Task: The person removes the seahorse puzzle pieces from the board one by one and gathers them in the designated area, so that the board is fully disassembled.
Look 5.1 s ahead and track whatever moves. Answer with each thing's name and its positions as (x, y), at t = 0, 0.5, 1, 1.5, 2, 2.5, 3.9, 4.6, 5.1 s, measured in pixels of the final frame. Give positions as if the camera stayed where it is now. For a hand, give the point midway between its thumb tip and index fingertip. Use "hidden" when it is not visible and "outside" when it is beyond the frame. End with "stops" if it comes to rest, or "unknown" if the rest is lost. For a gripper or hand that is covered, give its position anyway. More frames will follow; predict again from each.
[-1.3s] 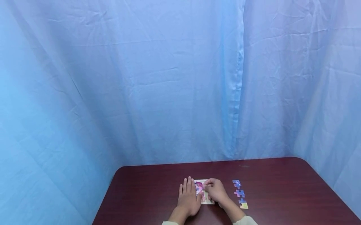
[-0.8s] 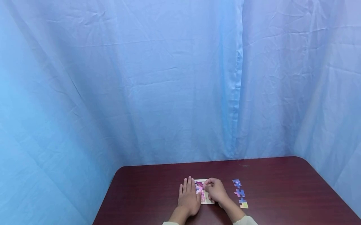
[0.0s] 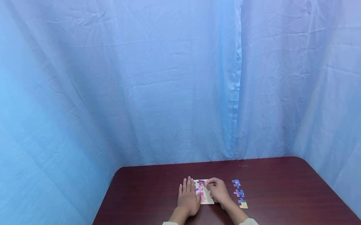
pink puzzle piece with seahorse eye: (201, 182) (209, 180) (216, 180) (220, 183) (225, 183) stops
right hand: (208, 183) (215, 180) (223, 178) (227, 178) (231, 179) (233, 181) (225, 187) (212, 190) (207, 190)

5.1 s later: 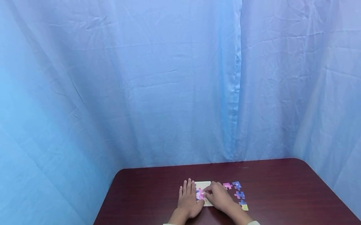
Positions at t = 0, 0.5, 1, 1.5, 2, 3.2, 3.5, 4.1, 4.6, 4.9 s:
pink and white puzzle piece with seahorse body: (200, 193) (200, 193) (200, 193) (201, 192) (202, 191) (213, 189) (218, 188) (226, 189) (230, 192) (230, 193)
right hand: (207, 191) (205, 190) (205, 191) (206, 191) (208, 191) (218, 186) (222, 185) (231, 185) (233, 187) (234, 188)

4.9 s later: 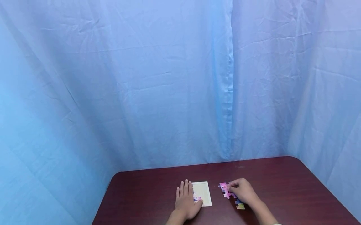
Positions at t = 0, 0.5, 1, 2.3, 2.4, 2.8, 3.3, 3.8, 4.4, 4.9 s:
right hand: (230, 187) (230, 189) (226, 189) (205, 196) (204, 197) (202, 201) (203, 199) stops

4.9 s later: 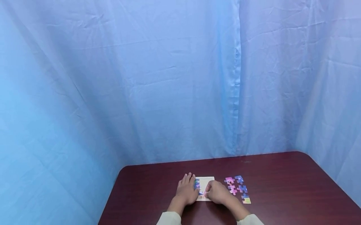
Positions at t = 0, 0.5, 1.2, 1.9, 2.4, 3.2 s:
peach and pink puzzle piece with seahorse tail: (204, 194) (204, 194) (210, 194) (223, 188) (231, 196) hidden
right hand: (210, 192) (210, 193) (215, 192) (228, 186) (235, 192) unknown

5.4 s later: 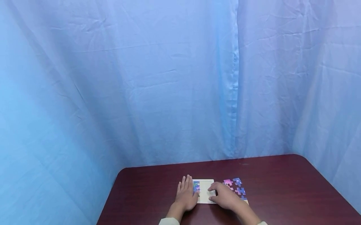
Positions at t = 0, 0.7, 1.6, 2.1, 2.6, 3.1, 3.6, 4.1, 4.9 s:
right hand: (212, 194) (210, 189) (202, 182) (201, 182) (201, 183) (202, 182) (202, 180) (203, 179) unknown

